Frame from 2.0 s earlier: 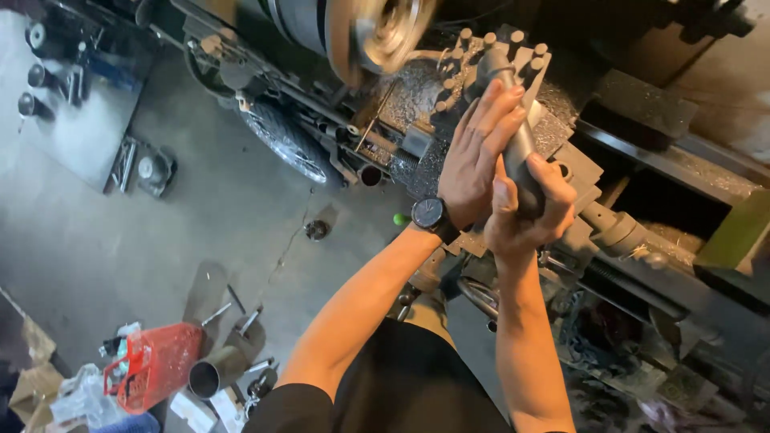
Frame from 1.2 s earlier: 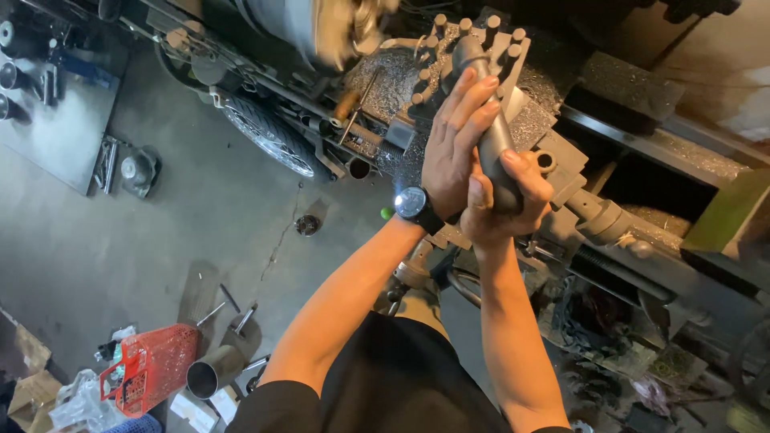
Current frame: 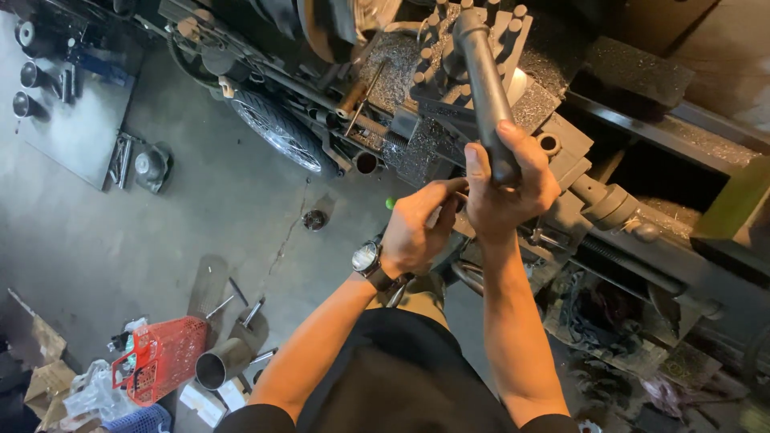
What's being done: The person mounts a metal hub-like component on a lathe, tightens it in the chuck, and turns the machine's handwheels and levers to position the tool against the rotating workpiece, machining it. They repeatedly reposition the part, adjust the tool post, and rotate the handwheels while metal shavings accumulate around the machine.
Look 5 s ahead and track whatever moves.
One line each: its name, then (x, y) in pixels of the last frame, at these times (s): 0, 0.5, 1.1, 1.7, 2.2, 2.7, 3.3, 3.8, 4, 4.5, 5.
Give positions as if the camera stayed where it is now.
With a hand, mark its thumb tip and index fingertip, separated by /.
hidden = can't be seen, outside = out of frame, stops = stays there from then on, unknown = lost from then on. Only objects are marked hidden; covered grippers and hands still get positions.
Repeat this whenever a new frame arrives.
lathe chuck with clamped metal casting: (319, 24) (319, 24) outside outside outside outside (317, 17) (329, 5) (331, 6) (333, 9) (359, 19)
long steel tool post handle: (488, 96) (501, 72) (531, 51) stops
left hand: (453, 198)/(465, 179) (366, 118)/(376, 100) outside outside outside outside (281, 20)/(285, 19) outside outside outside outside
right hand: (472, 145)/(507, 130) (483, 123)/(529, 99) (385, 166)/(387, 158) (357, 143)/(359, 138) (354, 137)/(355, 130) (358, 137)/(361, 131) (356, 138)/(357, 131) (354, 140)/(355, 135) (359, 142)/(359, 135) (350, 140)/(351, 136) (317, 156)/(320, 151)

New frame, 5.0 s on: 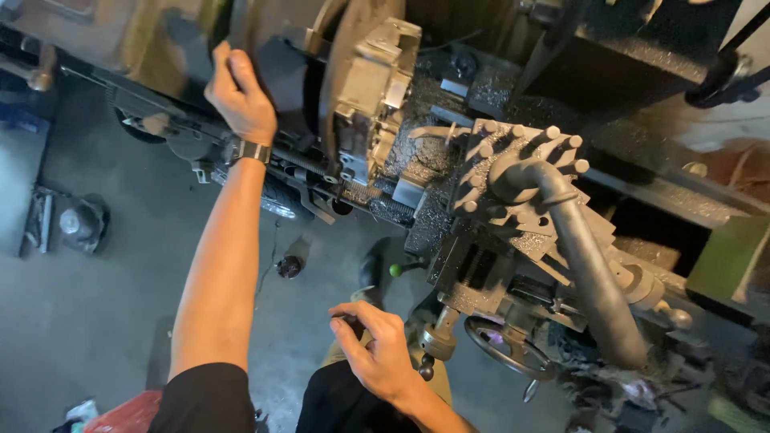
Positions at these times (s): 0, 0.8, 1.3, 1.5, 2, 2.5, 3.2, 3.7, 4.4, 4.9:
lathe chuck with clamped metal casting: (319, 75) (448, 28) (464, 40) (416, 35) (289, 53) (289, 53) (289, 53) (289, 53) (289, 53) hidden
small lathe control lever: hidden (134, 168) (179, 161) (196, 165) (207, 160) stops
cross-slide crank with dial: (430, 361) (430, 361) (430, 361) (430, 361) (430, 361) (419, 350) (408, 334) (401, 335) (400, 341) (399, 321)
large carriage handwheel: (509, 348) (509, 348) (509, 348) (509, 348) (509, 348) (509, 348) (472, 310) (476, 323) (474, 315) (482, 318)
left hand: (237, 52)/(231, 39) (233, 179)/(236, 183) (237, 158)/(253, 164) (246, 160)/(262, 165) (329, 252)/(344, 256) (395, 325)/(393, 314) (404, 325)/(402, 330) (401, 327)/(399, 336) (414, 333)/(414, 329) (413, 322)/(403, 313)
right hand: (335, 325)/(334, 314) outside outside (225, 104)/(241, 38) (446, 354)/(448, 344) (529, 369)/(524, 365) (435, 306)/(437, 312) (444, 328)/(431, 332) (490, 331)/(501, 332) (513, 331)/(515, 326)

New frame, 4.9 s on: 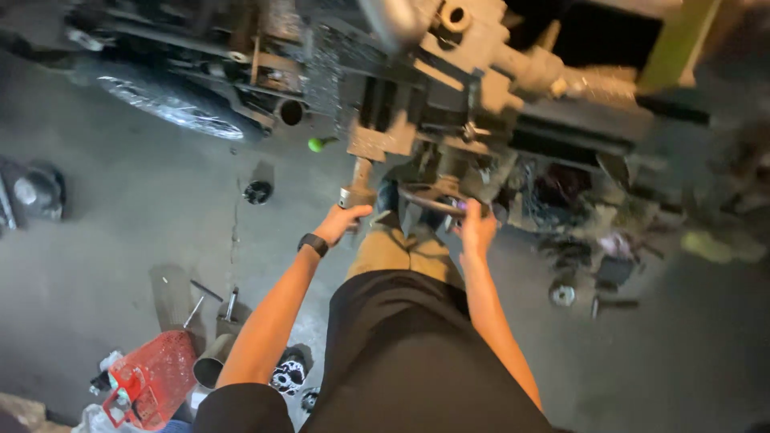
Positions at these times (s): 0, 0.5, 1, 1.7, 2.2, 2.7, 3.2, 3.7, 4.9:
cross-slide crank with dial: (353, 209) (354, 229) (355, 224) (361, 221) (358, 221) (351, 217) (360, 226) stops
large carriage handwheel: (443, 200) (447, 216) (448, 211) (452, 213) (446, 209) (442, 208) (443, 216) (447, 215) (448, 208)
left hand: (367, 208)/(360, 206) (365, 252)/(366, 249) (352, 230)/(353, 213) (361, 230)/(347, 226) (360, 229)/(343, 227) (358, 225)/(338, 220) (452, 211)/(443, 224) (444, 201)/(438, 208) (451, 193)/(447, 205)
right hand: (472, 202)/(477, 201) (470, 210)/(497, 218) (457, 204)/(498, 223) (464, 210)/(499, 223) (478, 205)/(477, 205) (472, 219)/(475, 211) (463, 219)/(469, 215) (449, 218)/(469, 215) (454, 212)/(471, 205)

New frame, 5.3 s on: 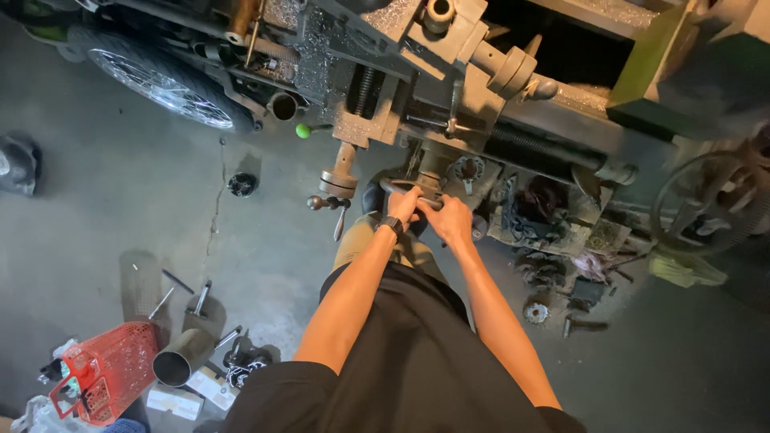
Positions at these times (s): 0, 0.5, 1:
left hand: (419, 190)/(418, 203) (409, 186)/(413, 194) (403, 184)/(408, 188)
right hand: (418, 202)/(438, 205) (450, 213)/(449, 206) (442, 212)/(448, 210)

